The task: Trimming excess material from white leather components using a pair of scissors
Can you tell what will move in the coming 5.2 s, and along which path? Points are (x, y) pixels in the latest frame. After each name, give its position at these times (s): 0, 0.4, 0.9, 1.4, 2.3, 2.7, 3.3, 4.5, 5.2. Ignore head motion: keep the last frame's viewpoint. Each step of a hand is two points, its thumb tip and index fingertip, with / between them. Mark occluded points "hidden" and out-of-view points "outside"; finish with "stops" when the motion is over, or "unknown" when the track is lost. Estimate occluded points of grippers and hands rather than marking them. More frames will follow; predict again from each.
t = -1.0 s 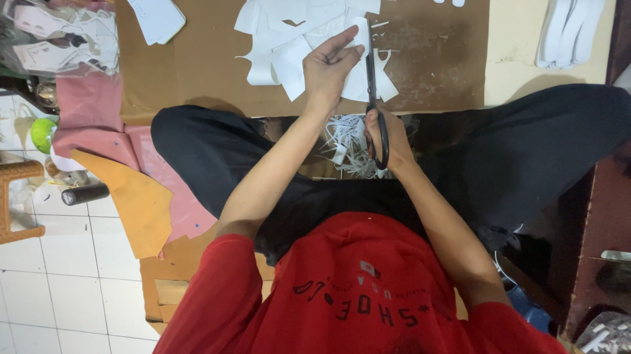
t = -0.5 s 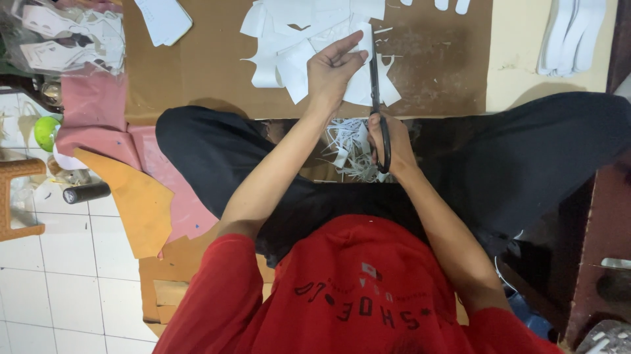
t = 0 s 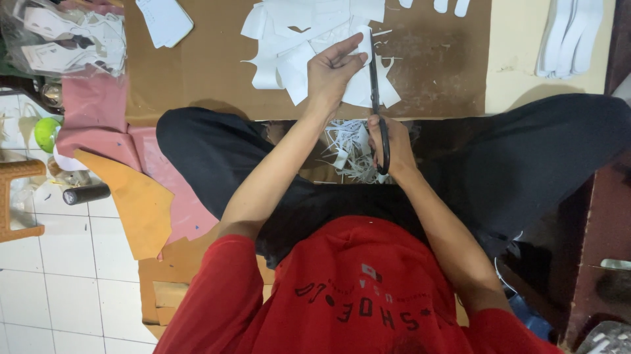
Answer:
small white leather strip: (362, 45) (370, 58) (373, 59) (369, 59) (368, 62) (366, 60) (363, 56) (360, 57) (358, 44)
left hand: (364, 61)/(360, 40) (371, 72)/(367, 49) (371, 74)/(371, 49) (372, 60)/(372, 68) (369, 58)/(371, 66) (366, 55)/(368, 62) (364, 53)/(365, 60) (366, 60)/(366, 63) (359, 52)/(355, 65)
right hand: (371, 115)/(372, 141) (375, 112)/(370, 132) (382, 109)/(376, 135) (378, 115)/(371, 134) (384, 116)/(372, 132) (385, 116)/(371, 134) (383, 118)/(371, 137) (388, 117)/(372, 132) (382, 119)/(371, 138)

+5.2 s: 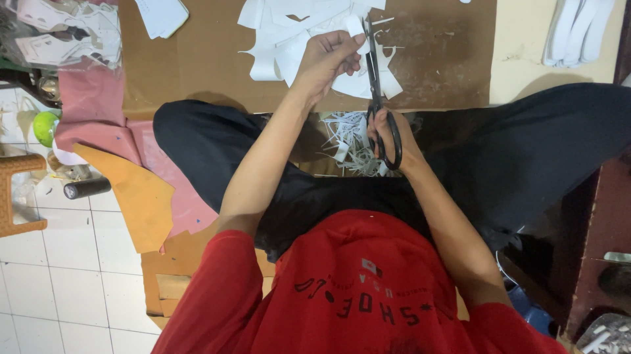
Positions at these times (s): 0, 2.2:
black scissors: (377, 95) (476, 77)
right hand: (383, 112)/(372, 131) (441, 79)/(443, 84)

